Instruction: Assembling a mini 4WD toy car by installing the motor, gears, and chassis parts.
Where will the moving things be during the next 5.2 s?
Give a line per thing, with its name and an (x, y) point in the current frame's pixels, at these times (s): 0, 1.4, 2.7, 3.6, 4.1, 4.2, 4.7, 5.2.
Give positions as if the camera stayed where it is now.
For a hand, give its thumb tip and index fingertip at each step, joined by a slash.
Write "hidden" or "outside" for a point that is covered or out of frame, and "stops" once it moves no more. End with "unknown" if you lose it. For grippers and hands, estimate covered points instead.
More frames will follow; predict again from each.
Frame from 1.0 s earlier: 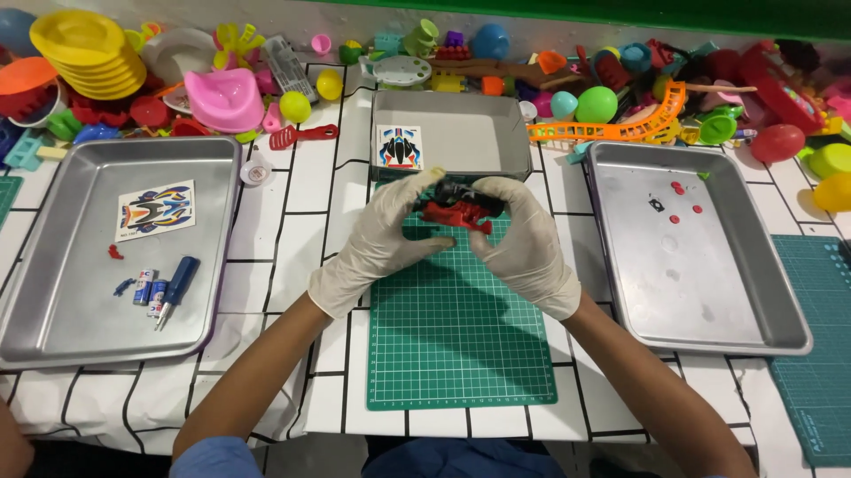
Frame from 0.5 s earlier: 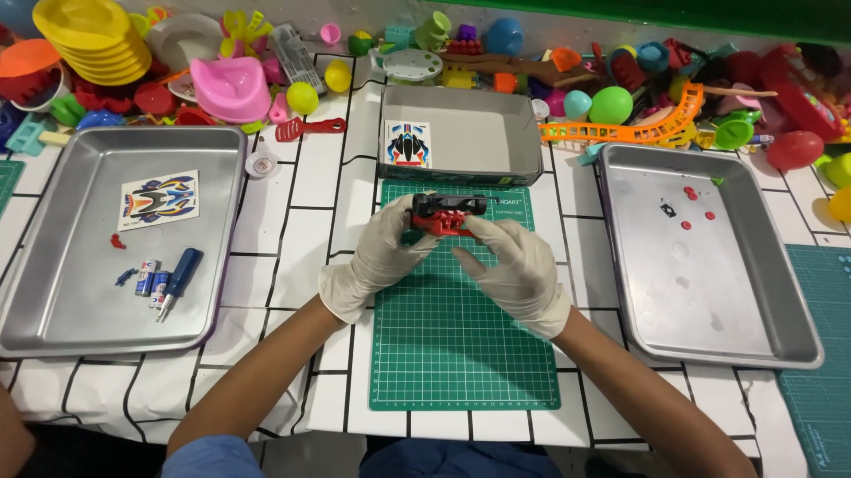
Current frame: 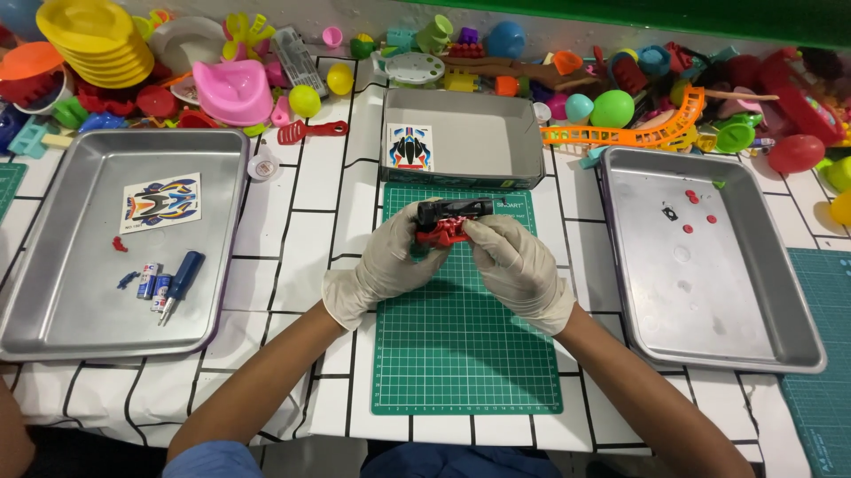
black and red toy car: (451, 219) (451, 219) (456, 238) (461, 244) (461, 242) (461, 241) (453, 231) (446, 220)
left hand: (451, 235)/(444, 205) (457, 235)/(441, 217) (448, 245)/(445, 229) (457, 256)/(448, 229) (456, 260)/(447, 236) (456, 261)/(447, 236) (453, 245)/(436, 224) (444, 234)/(431, 215)
right hand: (477, 222)/(468, 212) (480, 222)/(465, 213) (440, 269)/(475, 185) (445, 262)/(464, 223) (441, 259)/(465, 224) (441, 259)/(464, 225) (468, 273)/(478, 211) (662, 212)/(664, 207)

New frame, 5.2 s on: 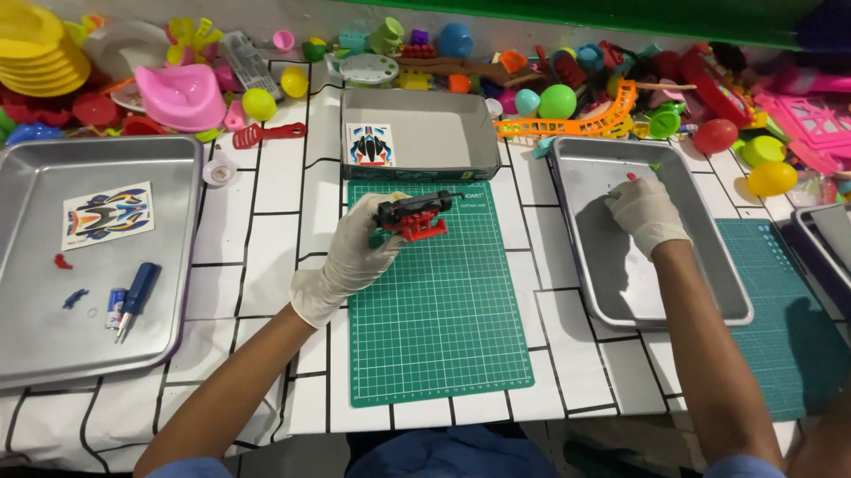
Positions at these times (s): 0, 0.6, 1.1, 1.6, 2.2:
left hand: (414, 227)/(400, 210) (410, 221)/(401, 197) (410, 211)/(398, 182) (420, 224)/(410, 187) (413, 216)/(407, 191)
right hand: (612, 198)/(613, 194) (628, 193)/(627, 194) (623, 166)/(622, 161) (454, 206)/(456, 197) (448, 210)/(442, 204)

